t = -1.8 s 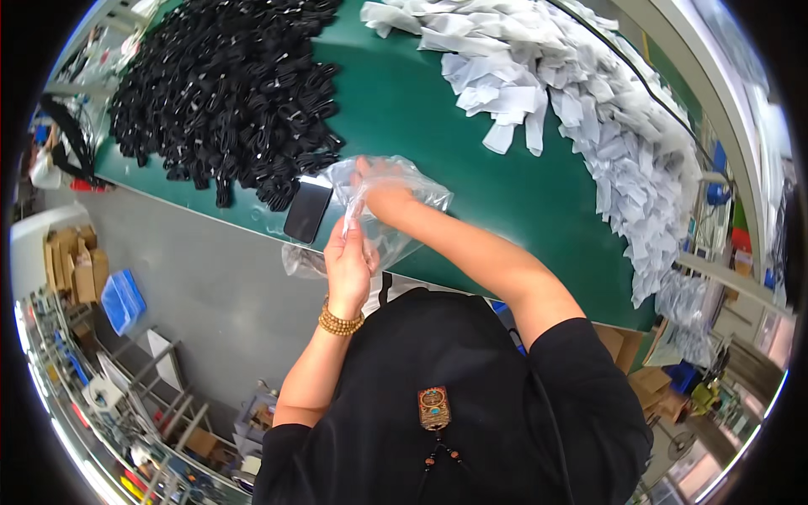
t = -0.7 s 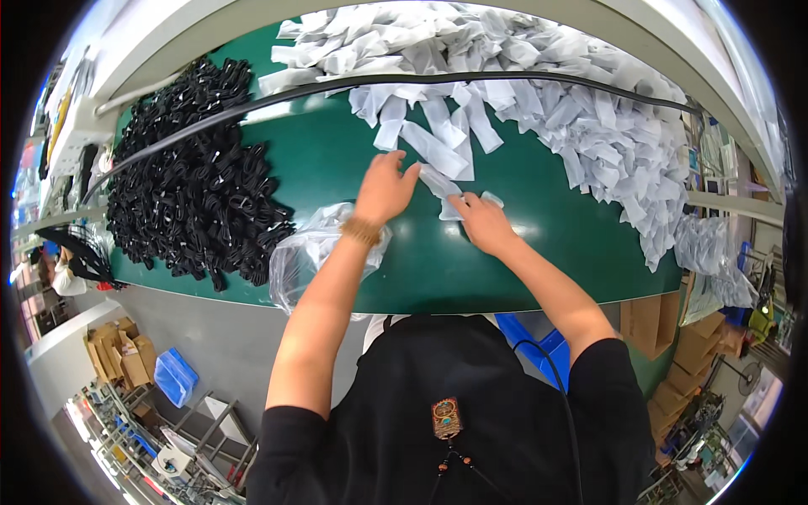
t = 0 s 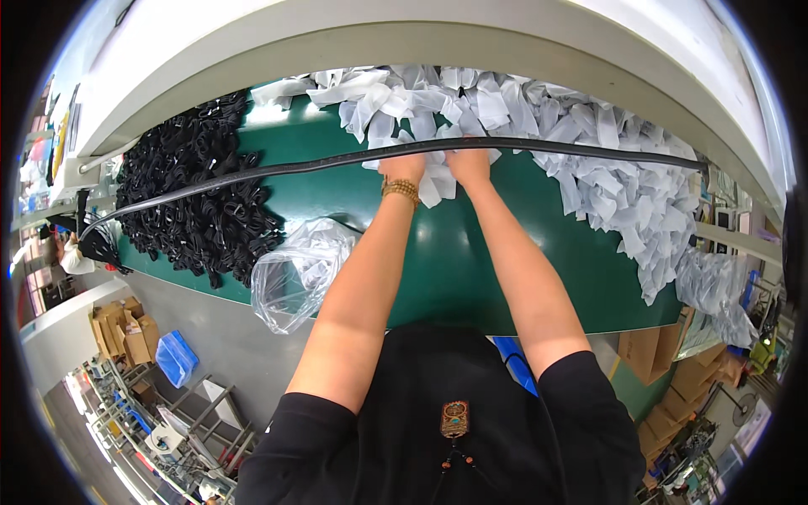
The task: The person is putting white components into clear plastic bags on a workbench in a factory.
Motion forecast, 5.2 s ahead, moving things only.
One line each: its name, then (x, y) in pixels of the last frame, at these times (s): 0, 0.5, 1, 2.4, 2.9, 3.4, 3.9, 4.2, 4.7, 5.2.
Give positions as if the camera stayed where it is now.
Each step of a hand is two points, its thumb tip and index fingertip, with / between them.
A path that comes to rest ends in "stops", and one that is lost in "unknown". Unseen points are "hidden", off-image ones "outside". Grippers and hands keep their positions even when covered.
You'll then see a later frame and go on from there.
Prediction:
clear plastic bag: (303, 269) (303, 269) (303, 269) (341, 255) (335, 269) (346, 281) stops
bunch of white sleeves: (436, 174) (448, 200) (422, 247) (367, 252) hidden hidden hidden hidden hidden hidden
bunch of white sleeves: hidden hidden hidden hidden hidden (407, 189) (405, 222) (428, 216) (422, 224) (439, 229)
left hand: (416, 144)/(400, 154) (453, 201)/(445, 182) (440, 267)/(425, 222) (375, 281)/(373, 233) (332, 288)/(336, 270) (363, 205)/(374, 179) (365, 214)/(373, 207) (405, 229)/(411, 216) (286, 154)/(287, 136) (348, 211)/(357, 201)
right hand: (444, 149)/(457, 143) (463, 183)/(451, 174) (490, 242)/(430, 212) (381, 299)/(372, 295) (418, 167)/(424, 154) (435, 197)/(438, 162) (423, 226)/(420, 195) (429, 233)/(443, 193) (398, 233)/(427, 187) (427, 221)/(438, 200)

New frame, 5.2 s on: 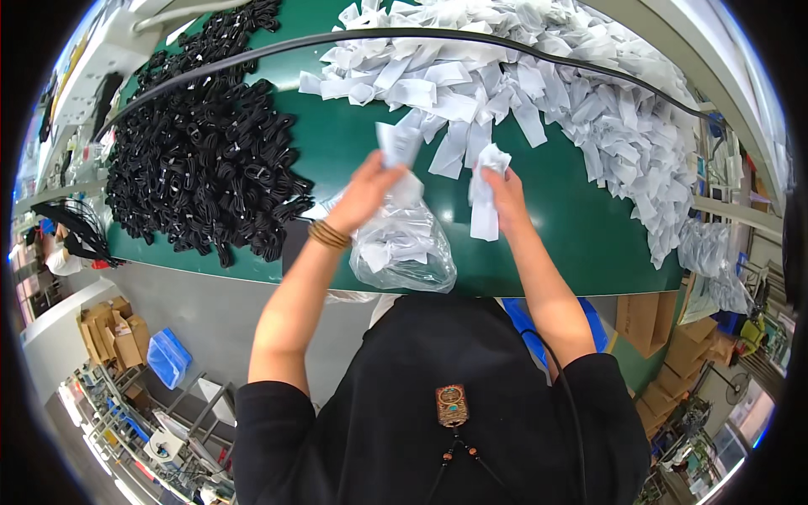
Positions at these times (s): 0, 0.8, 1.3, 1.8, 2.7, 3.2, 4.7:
clear plastic bag: (400, 244) (386, 221) (376, 223) (394, 215) (441, 273) stops
bunch of white sleeves: (486, 187) (384, 298) hidden hidden hidden hidden hidden
bunch of white sleeves: hidden hidden hidden hidden (460, 144) (460, 126) (424, 149)
left hand: (399, 166)/(402, 160) (370, 263)/(349, 253) (319, 239)/(330, 223) (317, 207)/(320, 196) (367, 307)/(368, 268) (433, 129)/(409, 110) (397, 152)/(353, 154)
right hand: (472, 180)/(477, 163) (398, 313)/(371, 271) (350, 217)/(340, 181) (483, 240)/(483, 234) (471, 161)/(486, 153) (465, 147)/(480, 125) (436, 132)/(451, 131)

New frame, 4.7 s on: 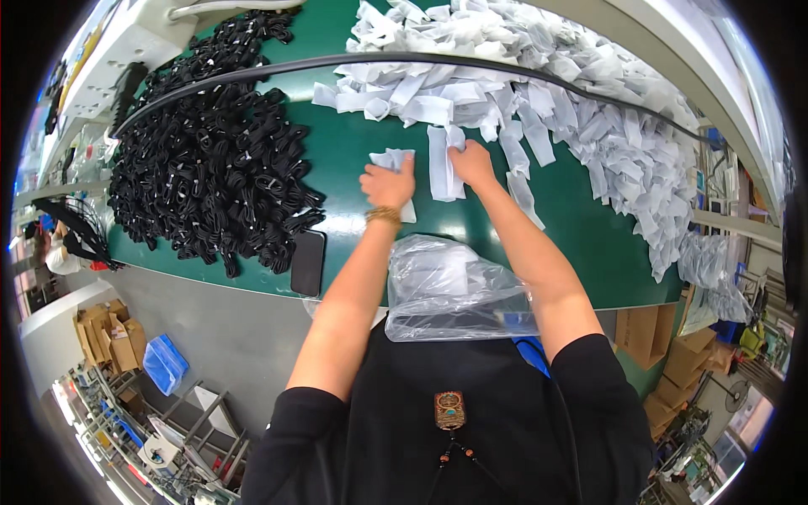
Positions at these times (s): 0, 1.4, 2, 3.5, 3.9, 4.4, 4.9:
bunch of white sleeves: (436, 167) (435, 182) (402, 201) hidden hidden hidden hidden
bunch of white sleeves: hidden hidden hidden hidden (405, 204) (376, 214) (383, 194)
left hand: (409, 169)/(364, 169) (441, 170)/(432, 153) (421, 215)/(428, 182) (413, 210)/(418, 180) (389, 202)/(397, 180) (385, 234)/(360, 207) (384, 208)/(344, 189)
right hand: (448, 150)/(463, 149) (451, 152)/(446, 158) (533, 305)/(529, 266) (503, 167)/(518, 140) (528, 210)/(541, 188) (467, 209)/(464, 191) (427, 201)/(419, 189)

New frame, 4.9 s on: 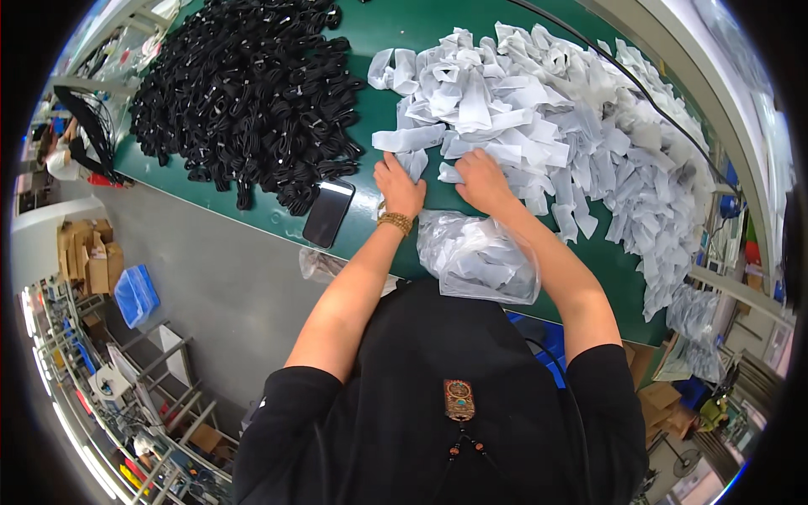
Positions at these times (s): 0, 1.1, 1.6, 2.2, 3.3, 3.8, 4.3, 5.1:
clear plastic bag: (477, 256) (477, 256) (486, 259) (477, 273) (471, 267) stops
bunch of white sleeves: (423, 167) (560, 178) hidden hidden hidden hidden hidden hidden
left hand: (418, 181)/(386, 151) (494, 224)/(459, 142) (454, 241)/(453, 238) (424, 258)/(436, 233) (474, 211)/(493, 178) (453, 200)/(470, 169) (454, 200)/(470, 169) (462, 176)/(501, 178)
right hand: (463, 184)/(460, 170) (541, 194)/(548, 155) (455, 276)/(452, 239) (537, 332)/(544, 320) (542, 249)/(557, 252) (570, 278)/(585, 268) (567, 271)/(568, 262) (530, 232)/(559, 244)

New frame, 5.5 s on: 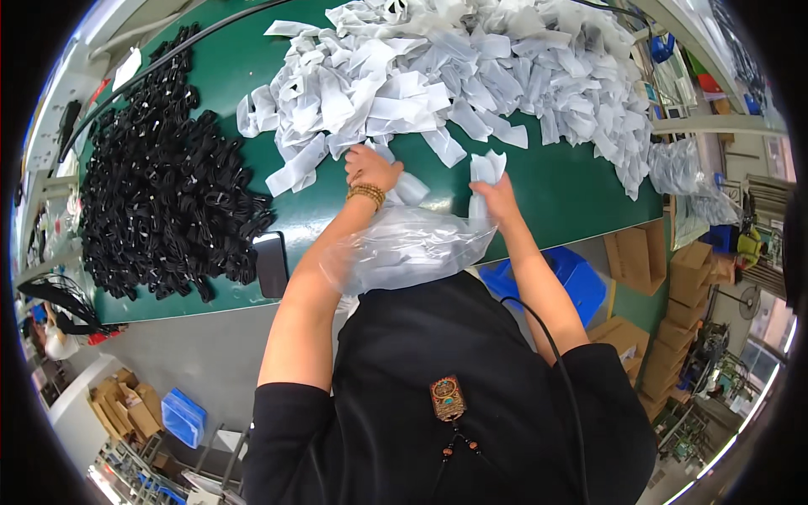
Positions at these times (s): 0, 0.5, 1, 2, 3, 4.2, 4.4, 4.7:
bunch of white sleeves: (484, 179) (441, 135) (336, 149) (416, 229) hidden hidden hidden hidden
bunch of white sleeves: hidden hidden hidden hidden (307, 156) (331, 200) (328, 207) (345, 191)
left hand: (402, 166)/(353, 152) (458, 128)/(428, 92) (373, 148)/(359, 79) (436, 253)/(459, 217) (315, 164)/(304, 149) (332, 190)/(333, 182) (327, 197)/(331, 190) (341, 185)/(347, 175)
right hand: (472, 186)/(491, 169) (458, 110)/(439, 91) (453, 257)/(450, 179) (471, 321)/(467, 316) (471, 137)/(492, 120) (487, 176)/(498, 158) (518, 196)/(528, 176) (498, 187)/(505, 169)

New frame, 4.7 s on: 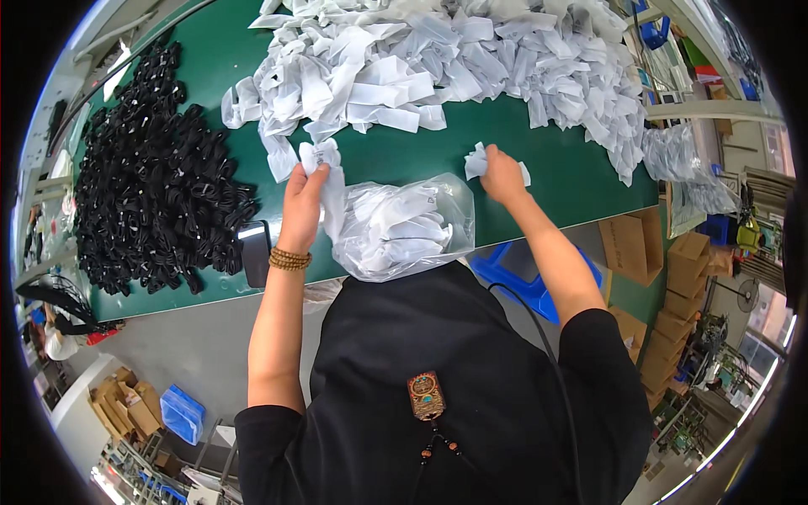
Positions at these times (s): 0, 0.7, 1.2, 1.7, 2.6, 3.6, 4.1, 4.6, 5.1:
clear plastic bag: (404, 227) (404, 227) (376, 217) (385, 233) (394, 239) (394, 239) (394, 239) (394, 239) (420, 237)
bunch of white sleeves: (326, 177) (448, 118) (392, 248) hidden hidden hidden hidden hidden hidden
bunch of white sleeves: hidden hidden hidden hidden (284, 132) (285, 130) (301, 140) (282, 134) (376, 265)
left hand: (320, 169)/(326, 160) (389, 95)/(428, 80) (348, 231)/(336, 218) (315, 255)/(321, 233) (266, 149)/(260, 148) (283, 135)/(269, 131) (288, 119)/(285, 111) (294, 118)/(276, 95) (386, 316)/(434, 262)
right hand: (484, 172)/(491, 154) (429, 127)/(437, 90) (418, 261)/(392, 229) (364, 263)/(342, 234) (303, 86)/(313, 69) (299, 103)/(315, 86) (290, 106)/(293, 112) (344, 97)/(330, 73) (466, 294)/(471, 287)

